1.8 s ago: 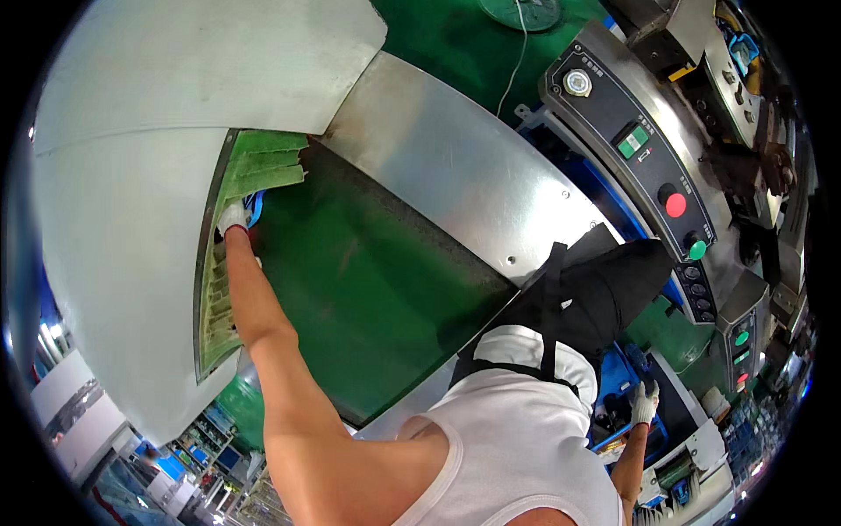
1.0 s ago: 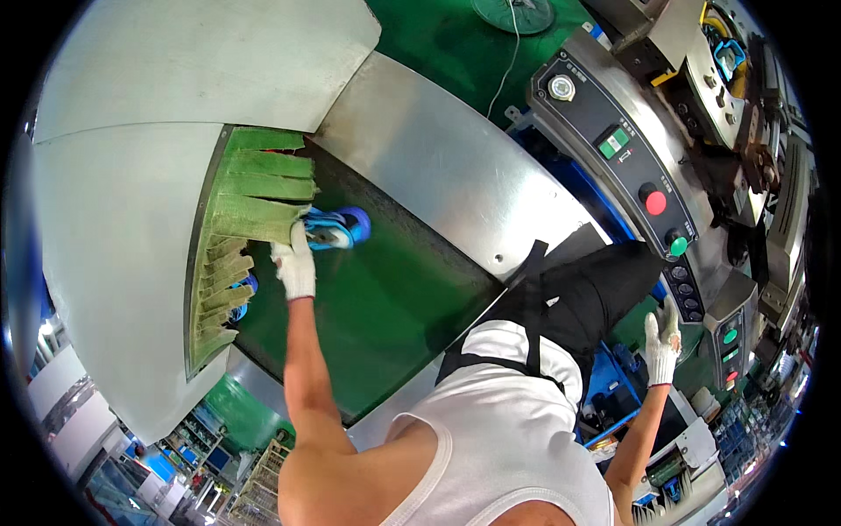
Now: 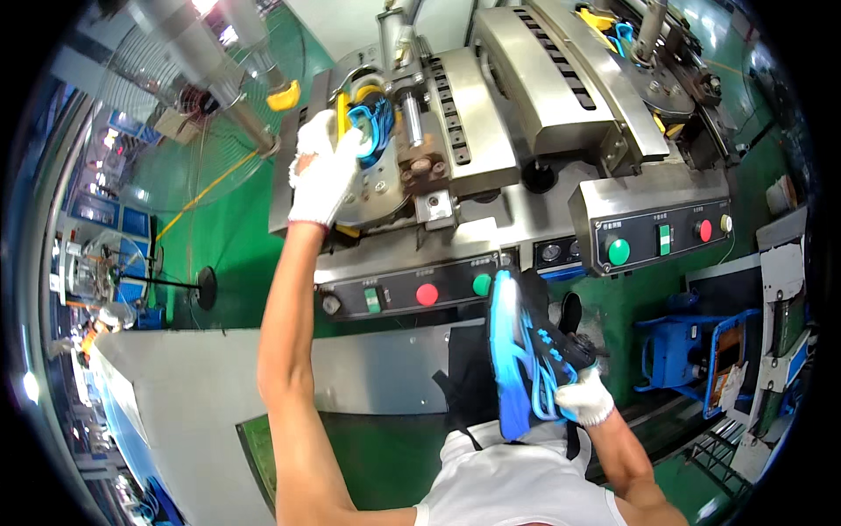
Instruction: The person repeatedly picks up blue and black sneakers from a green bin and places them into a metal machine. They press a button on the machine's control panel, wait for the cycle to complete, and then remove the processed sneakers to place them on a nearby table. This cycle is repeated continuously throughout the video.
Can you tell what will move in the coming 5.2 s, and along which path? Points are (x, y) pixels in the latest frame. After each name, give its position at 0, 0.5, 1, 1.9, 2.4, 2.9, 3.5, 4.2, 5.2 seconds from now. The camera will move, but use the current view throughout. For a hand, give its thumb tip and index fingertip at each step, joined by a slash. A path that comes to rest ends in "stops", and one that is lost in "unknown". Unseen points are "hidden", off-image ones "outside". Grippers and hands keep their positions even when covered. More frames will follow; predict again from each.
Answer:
blue and black sneaker: (532, 352) (570, 347) (451, 195) (381, 126) (368, 106) stops
blue and black sneaker: (372, 129) (354, 123) (307, 339) (352, 376) (360, 382) (541, 376) (798, 319) hidden hidden
blue and black sneaker: (333, 513) (333, 513) (333, 513) (333, 513) (333, 513) (333, 513) (333, 513) (333, 513) (351, 495)
left hand: (360, 137)/(331, 118) (348, 105)/(309, 100) (307, 365)/(277, 351) (366, 394)/(343, 382) (354, 385)/(347, 380) (525, 376)/(526, 377) (631, 416)/(657, 390) (390, 409)/(380, 404) (341, 498)/(342, 500)
right hand: (550, 398)/(547, 336) (603, 382)/(585, 362) (483, 239)/(478, 218) (355, 116)/(376, 108) (469, 307)/(466, 267) (502, 434)/(544, 377) (798, 315)/(795, 323) (659, 329)/(676, 318) (579, 315)/(582, 281)

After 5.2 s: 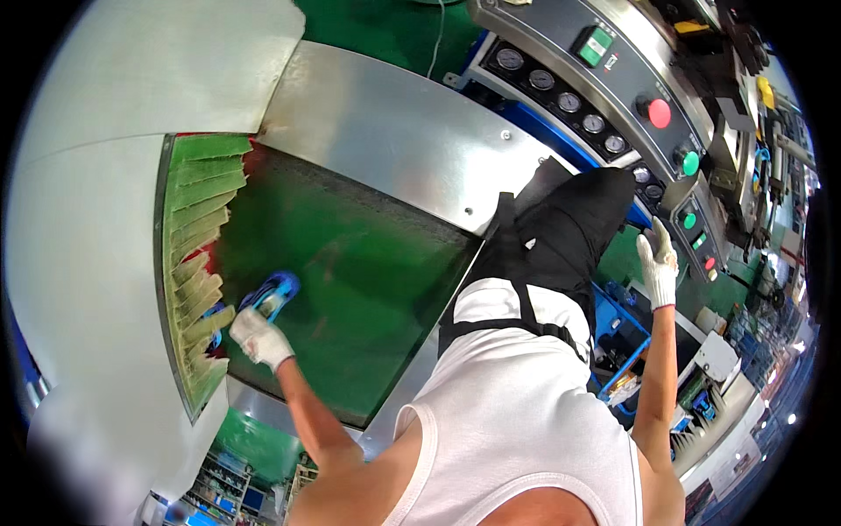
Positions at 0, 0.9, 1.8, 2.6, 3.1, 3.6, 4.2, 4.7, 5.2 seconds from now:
blue and black sneaker: (761, 155) (761, 155) (781, 180) (599, 229) (595, 230) (595, 234) (670, 426) (634, 456) hidden
blue and black sneaker: (264, 304) (708, 312) (688, 309) (749, 150) (747, 149) (779, 175) stops
left hand: (251, 307)/(248, 308) (728, 273)/(756, 257) (793, 168)/(799, 164) (598, 240)/(620, 242) (595, 239)/(619, 240) (604, 240)/(619, 241) (648, 446)/(666, 461) (603, 330)/(620, 326) (446, 189)/(438, 175)
right hand: (641, 240)/(656, 219) (661, 301)/(660, 273) (645, 325)/(640, 338) (746, 136)/(746, 139) (748, 136)/(747, 146) (663, 197)/(695, 190) (642, 397)/(641, 410) (637, 443)/(631, 449) (620, 345)/(630, 347)

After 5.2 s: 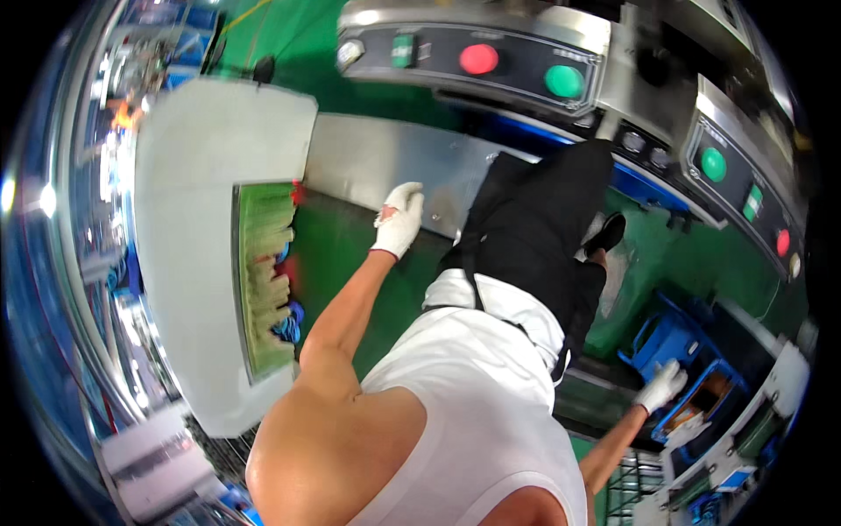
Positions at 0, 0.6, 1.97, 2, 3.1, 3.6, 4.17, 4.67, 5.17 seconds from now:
blue and black sneaker: outside outside outside outside (329, 133) (363, 159) (358, 163) (414, 180) (721, 390)
blue and black sneaker: (282, 251) (284, 247) (519, 156) (550, 156) outside outside outside stops
left hand: (419, 201)/(415, 191) (280, 246)/(274, 251) outside outside (333, 158)/(309, 134) (376, 199)/(356, 174) (367, 182)/(348, 164) (397, 161)/(399, 156) (680, 406)/(723, 413)
right hand: (674, 366)/(688, 370) (675, 275)/(697, 261) (531, 242)/(536, 197) (546, 251)/(551, 195) (571, 1)/outside outside (417, 19)/outside (475, 210)/(510, 135) (695, 408)/(708, 412)

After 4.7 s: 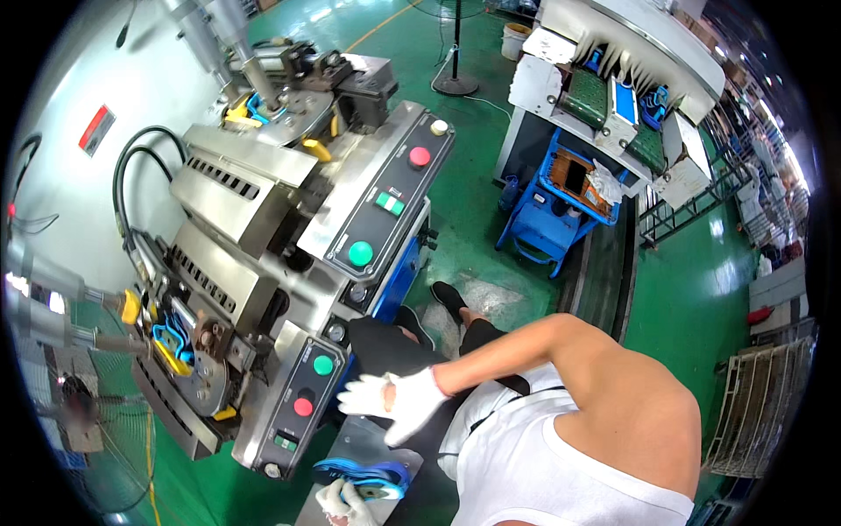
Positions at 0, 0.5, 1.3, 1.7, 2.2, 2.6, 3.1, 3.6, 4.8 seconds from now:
blue and black sneaker: (364, 477) (555, 195) hidden hidden hidden hidden (590, 62) stops
blue and black sneaker: (255, 109) (255, 109) (255, 109) (255, 109) (255, 109) (255, 109) (255, 109) (255, 109) (406, 376)
blue and black sneaker: hidden hidden hidden outside outside outside (333, 474) (479, 274) (298, 116)
left hand: (348, 483)/(345, 481) (547, 268)/(548, 219) (415, 386)/(404, 379) outside outside outside (385, 453)/(369, 448) (290, 155)/(261, 142) (400, 392)/(407, 367)
right hand: (394, 441)/(340, 404) (560, 230)/(567, 204) (559, 100)/(570, 92) (460, 272)/(450, 257) (421, 262)/(410, 245) (406, 381)/(382, 371) (389, 448)/(359, 443) (509, 291)/(499, 281) (300, 105)/(316, 103)

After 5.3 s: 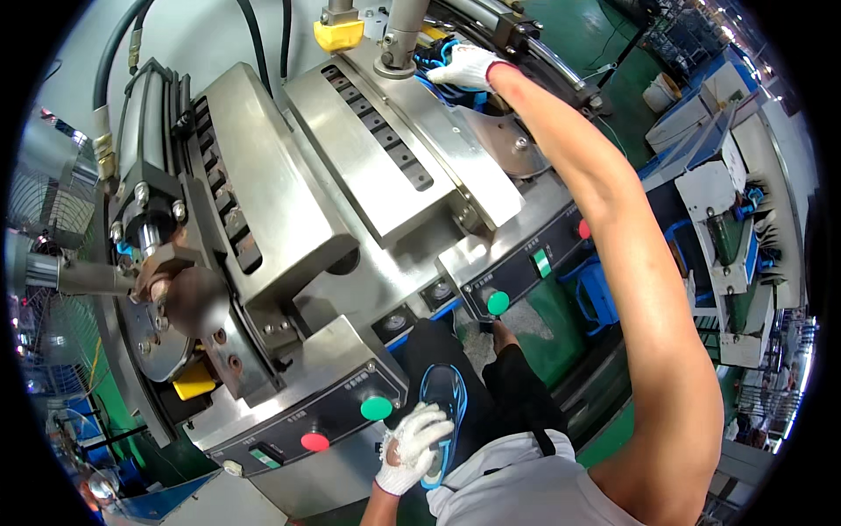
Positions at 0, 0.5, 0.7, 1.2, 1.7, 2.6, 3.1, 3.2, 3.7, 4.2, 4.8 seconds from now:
blue and black sneaker: (442, 418) (447, 423) (458, 418) (699, 355) (752, 280) hidden hidden hidden hidden hidden hidden
blue and black sneaker: (124, 246) (124, 246) (124, 246) (124, 246) (124, 246) (124, 246) (124, 246) (124, 246) (124, 246) (124, 246) (188, 257)
blue and black sneaker: (453, 76) (462, 17) stops
blue and black sneaker: hidden hidden hidden hidden hidden outside outside outside outside outside (518, 412)
left hand: (433, 445)/(450, 427) (450, 428)/(460, 413) (457, 416)/(463, 401) (695, 431)/(725, 417) (736, 444)/(743, 437) (495, 486)/(493, 474) outside outside outside (352, 490)/(314, 476) (178, 224)/(148, 222)
right hand: (432, 75)/(457, 60) (448, 319)/(457, 260) (490, 366)/(504, 306) (684, 392)/(699, 367) (755, 291)/(760, 300) (571, 326)/(570, 296) (522, 300)/(515, 275) (530, 285)/(522, 261) (477, 416)/(459, 385) (422, 485)/(397, 453) (545, 438)/(518, 385)

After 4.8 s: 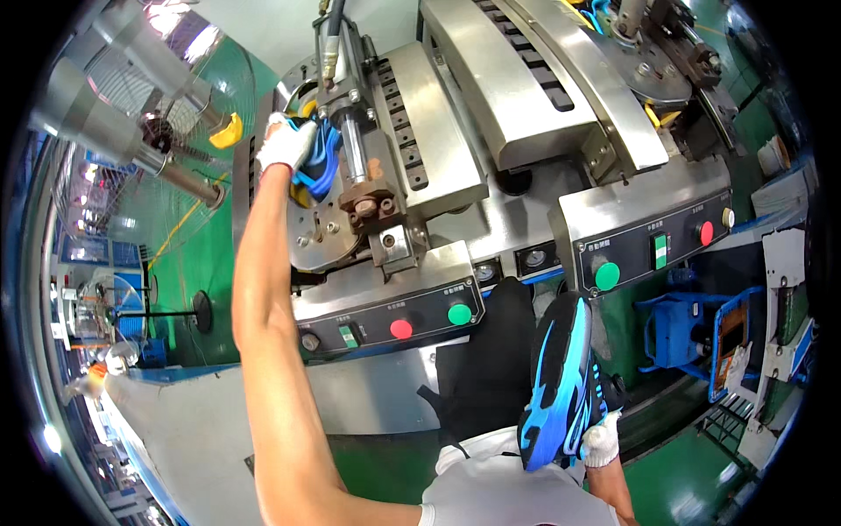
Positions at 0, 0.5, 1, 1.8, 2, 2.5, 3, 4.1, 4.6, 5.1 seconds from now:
blue and black sneaker: (313, 155) (264, 354) (341, 404) (353, 412) (349, 407) (579, 401) (802, 315) hidden hidden hidden
blue and black sneaker: (565, 381) (445, 331) (336, 137) (300, 164) (300, 164) (300, 164) (300, 164) hidden hidden hidden
blue and black sneaker: hidden hidden hidden hidden hidden hidden hidden outside outside (359, 477)
left hand: (312, 125)/(281, 118) (257, 378)/(227, 364) (352, 422)/(331, 414) (356, 420)/(332, 410) (341, 408)/(336, 402) (586, 411)/(594, 404) (630, 430)/(657, 406) (362, 521)/outside outside (374, 474)/(361, 473)
right hand: (573, 427)/(571, 369) (502, 354)/(502, 304) (319, 127)/(332, 118) (374, 358)/(351, 310) (444, 334)/(430, 301) (539, 448)/(599, 399) (798, 310)/(797, 320) (621, 313)/(628, 283) (627, 294)/(632, 264) (510, 378)/(497, 344)

